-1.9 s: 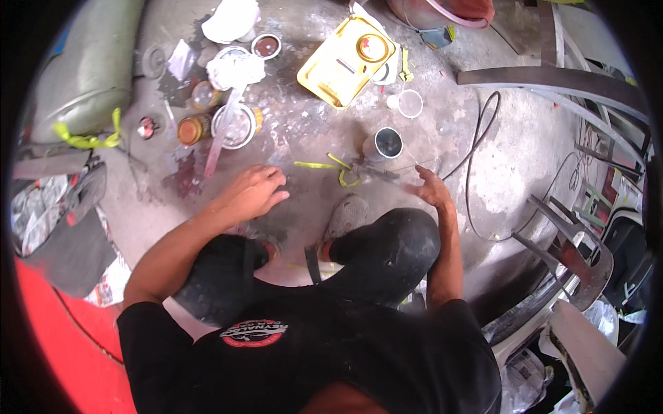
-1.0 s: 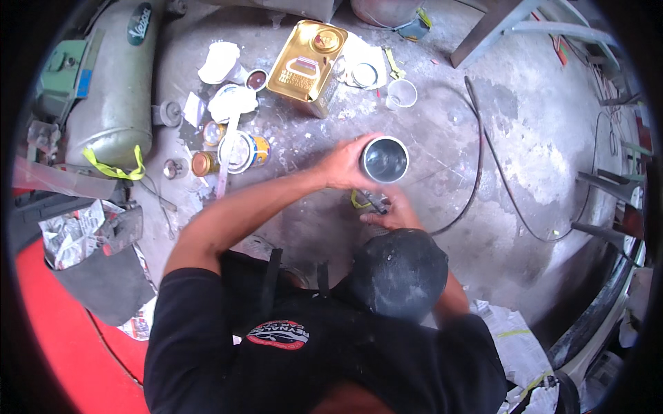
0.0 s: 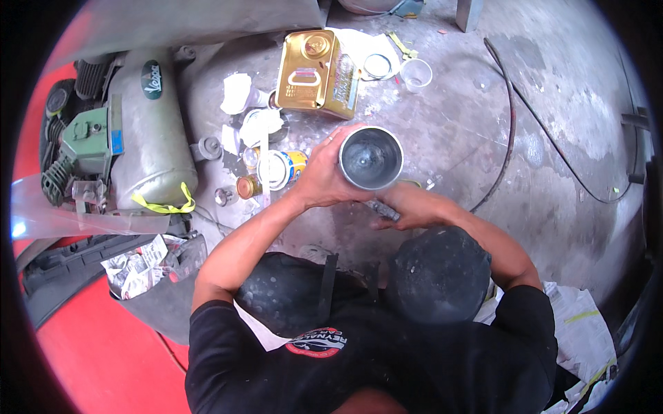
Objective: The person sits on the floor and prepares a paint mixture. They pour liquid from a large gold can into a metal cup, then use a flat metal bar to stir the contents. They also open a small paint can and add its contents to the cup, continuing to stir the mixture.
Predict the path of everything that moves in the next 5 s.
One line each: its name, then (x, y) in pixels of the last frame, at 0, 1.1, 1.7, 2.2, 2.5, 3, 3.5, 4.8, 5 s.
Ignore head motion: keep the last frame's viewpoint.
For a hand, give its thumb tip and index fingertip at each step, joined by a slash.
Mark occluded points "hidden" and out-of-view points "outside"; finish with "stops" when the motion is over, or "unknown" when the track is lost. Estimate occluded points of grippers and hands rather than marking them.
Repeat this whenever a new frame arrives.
spray gun with metal cup: (371, 171) (415, 142) (428, 126) (453, 158) (432, 167) (390, 172) (389, 175) (523, 102) (542, 94)
large gold rectangular can: (316, 75) (316, 75) (309, 66) (346, 147) (346, 197) (333, 210) (331, 221) (298, 85) (306, 93)
left hand: (373, 191)/(367, 127) (315, 118)/(268, 100) (337, 90)/(276, 91) (332, 194)/(290, 125) (308, 248)/(286, 155) (304, 246)/(299, 148) (328, 241)/(319, 154) (315, 106)/(261, 96) (325, 120)/(275, 110)
right hand: (373, 227)/(360, 197) (390, 180)/(395, 166) (397, 165)/(402, 157) (427, 180)/(435, 167) (420, 189)/(455, 150) (411, 206)/(421, 151) (414, 214)/(415, 157) (485, 111)/(477, 130) (509, 94)/(494, 111)

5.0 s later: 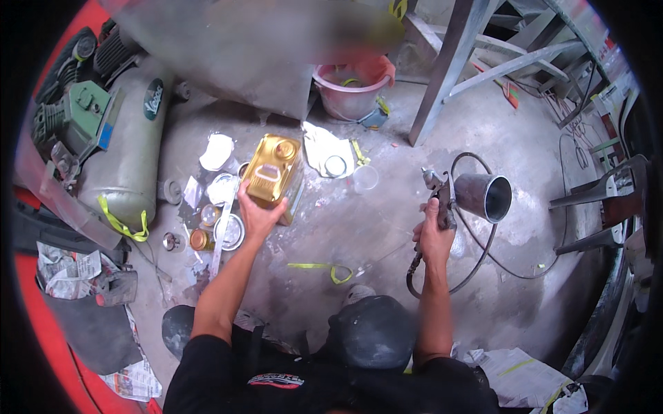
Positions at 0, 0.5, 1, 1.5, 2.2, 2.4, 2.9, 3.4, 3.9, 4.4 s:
spray gun with metal cup: (464, 196) (487, 177) (531, 179) (524, 185) (520, 169) (518, 166) (512, 162) (497, 148) (524, 162) (518, 165)
left hand: (285, 201)/(247, 180) (394, 176)/(387, 163) (473, 243)/(479, 256) (472, 240)/(477, 254) (471, 225)/(474, 239) (470, 225)/(475, 237) (465, 233)/(477, 235) (456, 229)/(462, 229) (471, 226)/(472, 236) (471, 224)/(466, 237)
right hand: (434, 197)/(422, 210) (460, 179)/(448, 194) (517, 172)/(496, 186) (509, 175)/(494, 193) (503, 157)/(484, 183) (499, 156)/(482, 183) (492, 155)/(475, 182) (467, 154)/(459, 171) (501, 157)/(484, 178) (496, 158)/(483, 179)

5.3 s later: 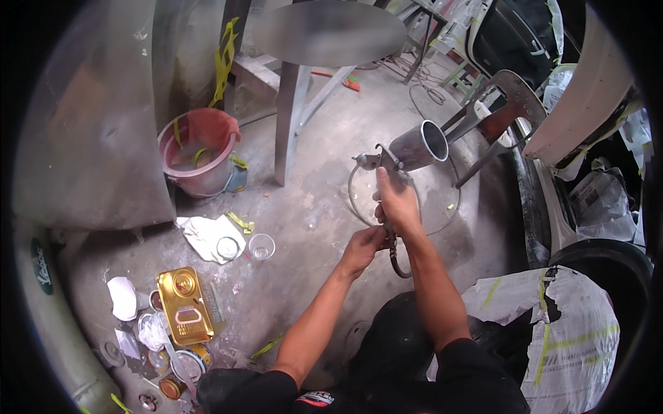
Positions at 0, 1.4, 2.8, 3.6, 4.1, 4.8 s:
spray gun with metal cup: (400, 155) (398, 162) (387, 172) (390, 165) (435, 159) (426, 167)
left hand: (384, 231)/(393, 236) (380, 233)/(389, 236) (358, 215)/(365, 214) (373, 231)/(379, 230) (397, 248)/(404, 244) (397, 246)/(402, 249)
right hand: (378, 169)/(378, 187) (379, 172)/(373, 189) (367, 179)/(365, 198) (366, 181)/(367, 201) (419, 165)/(405, 185) (403, 170)/(396, 190)

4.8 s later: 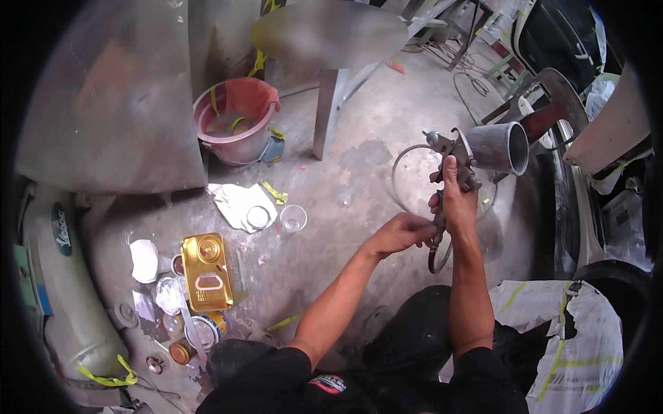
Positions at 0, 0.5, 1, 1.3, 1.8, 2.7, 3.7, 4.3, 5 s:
spray gun with metal cup: (472, 155) (459, 153) (452, 150) (449, 157) (444, 152) (438, 148) (287, 309) (285, 304) (285, 304)
small paint can: (177, 265) (177, 265) (177, 265) (177, 265) (177, 265) (177, 265) (177, 265) (177, 265) (189, 252)
small paint can lid: (178, 265) (178, 265) (178, 265) (178, 265) (178, 265) (178, 265) (178, 265) (178, 265) (179, 248)
left hand: (434, 233)/(438, 237) (429, 229)/(432, 235) (426, 226)/(433, 224) (431, 229)/(435, 231) (426, 224)/(432, 229) (426, 228)/(435, 219) (257, 308)/(269, 309) (176, 316)/(172, 308) (198, 257)/(194, 246)
right hand: (450, 155)/(439, 175) (436, 157)/(430, 177) (429, 156)/(426, 179) (429, 160)/(425, 173) (423, 155)/(417, 179) (427, 163)/(423, 169) (307, 326)/(300, 318) (321, 302)/(311, 283) (202, 286)/(208, 223)

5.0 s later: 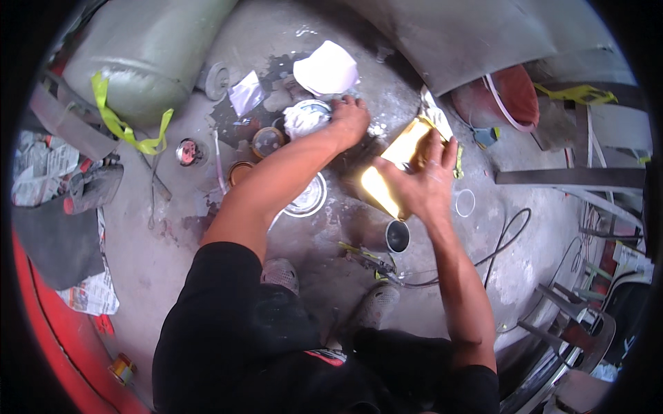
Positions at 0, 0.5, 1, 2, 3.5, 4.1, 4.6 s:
large gold rectangular can: (404, 169) (398, 173) (405, 118) (407, 106) stops
small paint can: (349, 108) (385, 101) (345, 204) (368, 181) stops
small paint can lid: (374, 103) (389, 97) (346, 202) (370, 180) stops
clear plastic cup: (463, 203) (463, 203) (463, 203) (466, 195) (344, 224) (353, 228) (355, 224)
left hand: (356, 122)/(361, 110) (370, 103)/(392, 90) (334, 219)/(368, 174) (367, 198)/(375, 159) (349, 238)/(340, 204) (346, 236)/(353, 209) (351, 238)/(352, 208)
right hand: (377, 165)/(440, 133) (395, 154)/(449, 136) (401, 107)/(435, 67) (439, 200)/(461, 179) (385, 193)/(370, 182) (373, 192)/(373, 182) (367, 195)/(367, 185)

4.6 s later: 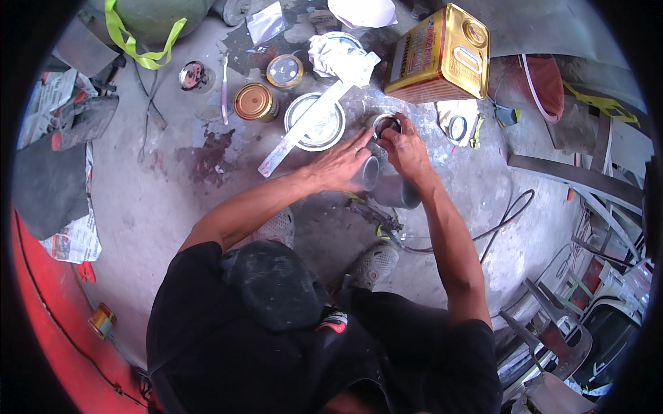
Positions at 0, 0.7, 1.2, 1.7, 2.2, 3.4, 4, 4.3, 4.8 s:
small paint can lid: (387, 126) (388, 132) (365, 119) (331, 133) stops
clear plastic cup: (365, 173) (366, 175) (338, 178) (342, 183) (348, 182) (298, 202) (303, 221) stops
flat metal stirring bar: (304, 124) (304, 124) (304, 124) (304, 124) (301, 132) (433, 143) (423, 142) stops
left hand: (358, 187)/(364, 155) (360, 188)/(365, 155) (346, 196)/(335, 158) (346, 196)/(343, 160) (354, 196)/(350, 159) (317, 215)/(303, 189) (313, 228)/(306, 205) stops
right hand: (382, 144)/(384, 134) (395, 131)/(397, 129) (382, 126)/(377, 131) (355, 136)/(349, 139) (341, 104)/(320, 92) (410, 142)/(408, 132) (401, 135)/(401, 131) stops

